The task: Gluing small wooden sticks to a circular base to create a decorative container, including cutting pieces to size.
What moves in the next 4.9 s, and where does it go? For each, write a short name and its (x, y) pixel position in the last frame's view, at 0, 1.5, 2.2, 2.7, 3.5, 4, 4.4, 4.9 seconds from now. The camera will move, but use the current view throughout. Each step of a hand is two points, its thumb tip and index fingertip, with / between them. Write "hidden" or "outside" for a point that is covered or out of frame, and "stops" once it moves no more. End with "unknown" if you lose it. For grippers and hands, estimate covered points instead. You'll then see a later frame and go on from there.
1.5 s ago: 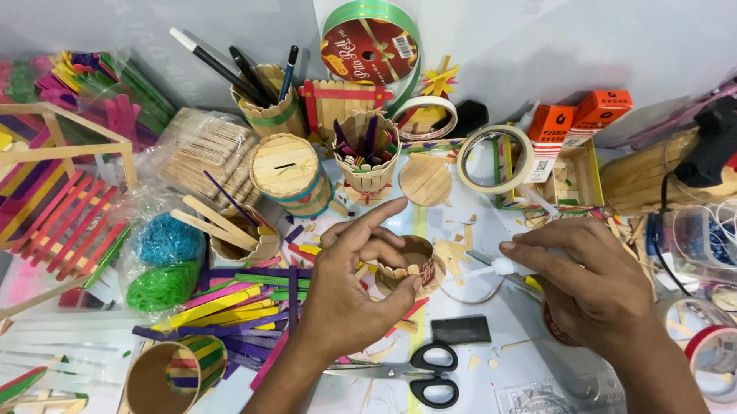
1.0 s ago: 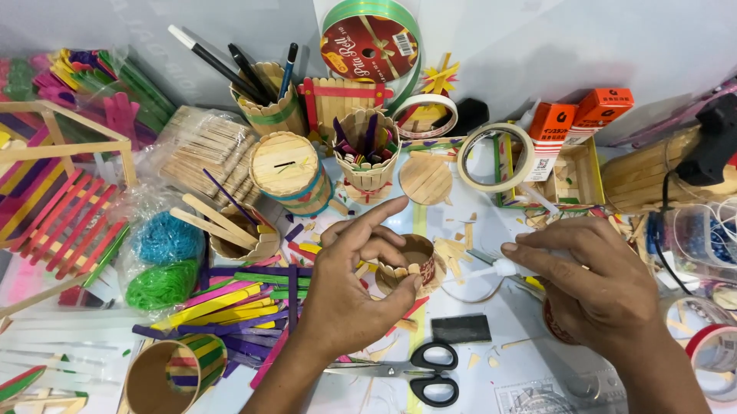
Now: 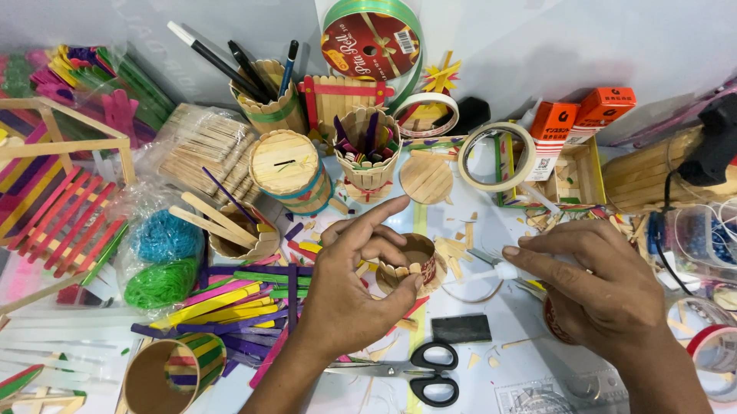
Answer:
small cardboard cup with wooden sticks on a round base: (409, 262) (409, 263) (409, 263) (407, 262) (416, 270) (428, 282) stops
small white glue bottle: (512, 270) (514, 271) (517, 271) (564, 220) (529, 239) hidden hidden hidden
left hand: (419, 275)/(406, 197) (418, 276)/(406, 197) (418, 277)/(406, 198) (416, 276)/(402, 196) (423, 281)/(412, 201) (437, 294)/(423, 208) (442, 301)/(430, 211) (442, 298)/(428, 212)
right hand: (550, 257)/(513, 249) (562, 251)/(514, 251) (552, 255)/(516, 252) (553, 233)/(564, 208) (553, 230)/(621, 174) (433, 320)/(438, 271) (436, 312)/(437, 280) (438, 310)/(437, 280)

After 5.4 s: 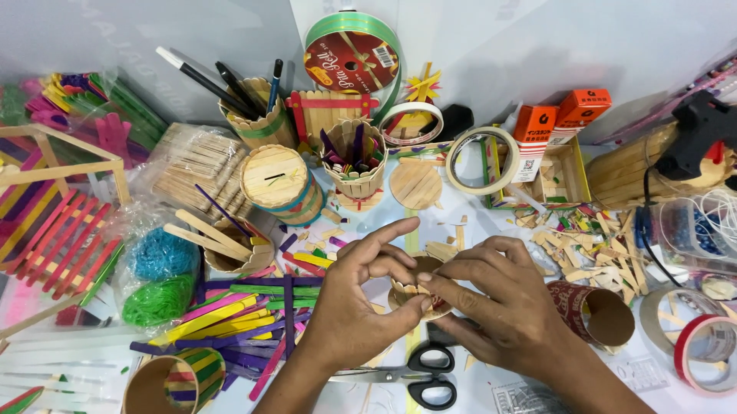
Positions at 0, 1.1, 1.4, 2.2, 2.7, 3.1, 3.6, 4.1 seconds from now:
small cardboard cup with wooden sticks on a round base: (419, 286) (417, 286) (419, 286) (421, 285) (424, 280) stops
left hand: (430, 300)/(415, 219) (428, 299)/(414, 217) (423, 298)/(413, 217) (425, 299)/(417, 220) (426, 297)/(423, 227) (428, 295)/(418, 223) (438, 287)/(434, 251) (403, 263)/(402, 225)
right hand: (427, 312)/(423, 282) (428, 313)/(423, 279) (435, 307)/(429, 269) (442, 308)/(420, 281) (438, 302)/(423, 274) (438, 300)/(425, 271) (440, 297)/(429, 269) (450, 304)/(448, 260)

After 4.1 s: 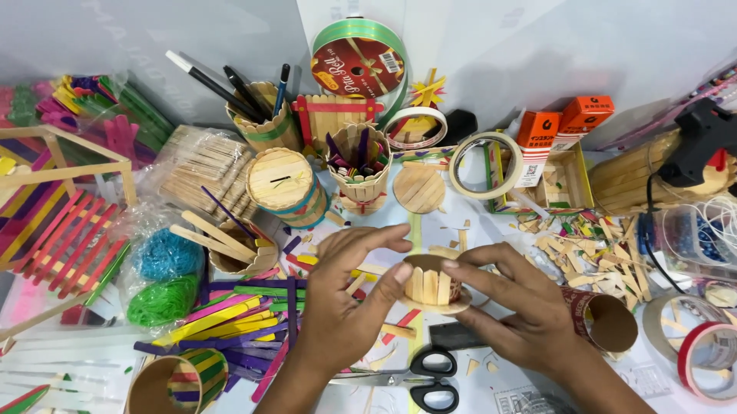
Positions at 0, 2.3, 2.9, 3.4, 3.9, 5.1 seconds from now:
small cardboard cup with wooden sticks on a round base: (432, 284) (427, 277) (439, 276) (453, 266) (434, 277) (449, 270)
left hand: (407, 266)/(407, 228) (455, 372)/(512, 380) (448, 290)/(436, 286) (451, 286)/(445, 272) (462, 306)/(432, 204) (434, 270)/(431, 270)
right hand: (453, 308)/(452, 264) (449, 322)/(446, 259) (460, 296)/(453, 257) (449, 306)/(451, 236) (437, 324)/(449, 229) (454, 293)/(448, 235)

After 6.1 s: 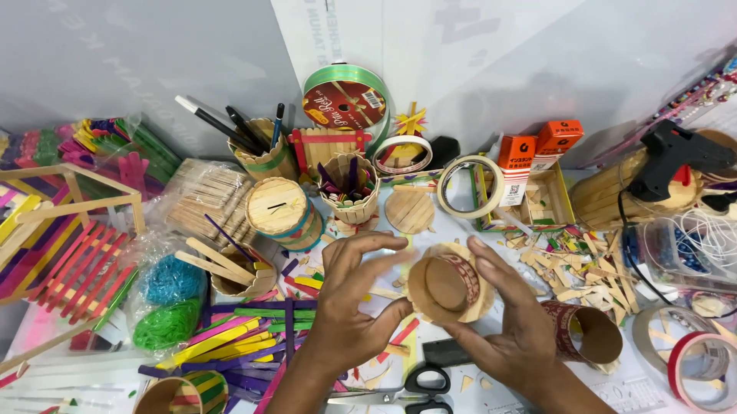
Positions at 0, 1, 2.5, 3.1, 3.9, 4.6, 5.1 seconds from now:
small cardboard cup with wooden sticks on a round base: (448, 284) (446, 280) (384, 252) (395, 265) (426, 304) stops
left hand: (411, 303)/(411, 256) (427, 305)/(416, 258) (383, 265)/(376, 267) (397, 279)/(389, 277) (436, 316)/(429, 312) (431, 309)/(420, 300) (426, 311)/(420, 301)
right hand: (445, 325)/(483, 265) (435, 326)/(470, 253) (443, 302)/(451, 299) (444, 307)/(444, 306) (446, 307)/(441, 291) (434, 341)/(429, 286) (437, 330)/(434, 286)

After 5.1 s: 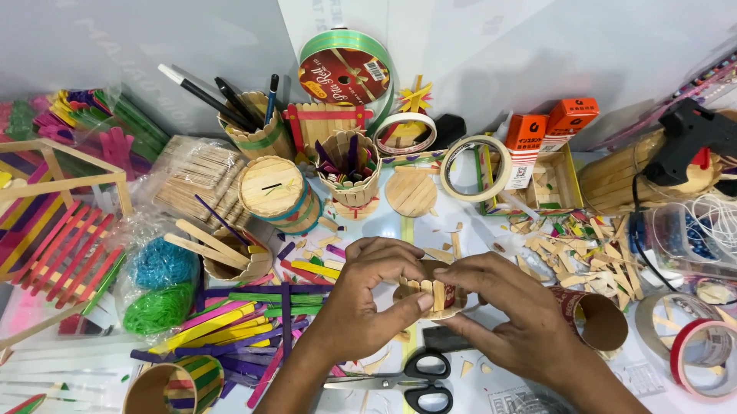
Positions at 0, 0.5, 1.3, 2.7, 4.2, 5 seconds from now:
short wooden stick piece: (439, 296) (448, 293) (455, 288) (453, 303) stops
left hand: (430, 299)/(423, 289) (391, 258)/(420, 240) (443, 313)/(437, 229) (451, 316)/(447, 235) stops
right hand: (441, 319)/(439, 274) (451, 314)/(450, 271) (457, 305)/(457, 268) (453, 303)/(451, 295) (456, 301)/(448, 291) (455, 297)/(453, 300)

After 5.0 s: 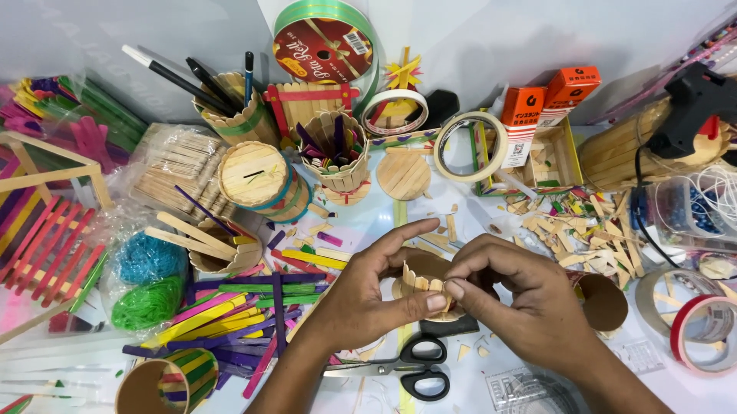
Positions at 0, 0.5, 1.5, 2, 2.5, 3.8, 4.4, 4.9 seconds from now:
small cardboard cup with wooden sticks on a round base: (430, 287) (431, 288) (430, 285) (429, 282) (393, 260) (372, 274) stops
short wooden stick piece: (447, 293) (448, 294) (447, 292) (446, 289) (459, 268) hidden (324, 210) (329, 223)
black-handled scissors: (400, 366) (400, 366) (400, 366) (400, 366) (400, 366) (397, 372) (435, 346) (439, 333)
left hand: (443, 300)/(441, 222) (445, 302)/(444, 223) (443, 297)/(442, 222) (441, 296)/(440, 223) (400, 297)/(407, 213) (360, 224)/(360, 210) (306, 211)/(310, 213) (310, 226)/(315, 231)
right hand: (447, 284)/(445, 287) (452, 284)/(449, 290) (450, 282)/(448, 289) (448, 277)/(446, 287) (468, 258)/(468, 263) (413, 382)/(410, 362) (464, 360)/(457, 322) (436, 370)/(422, 320)

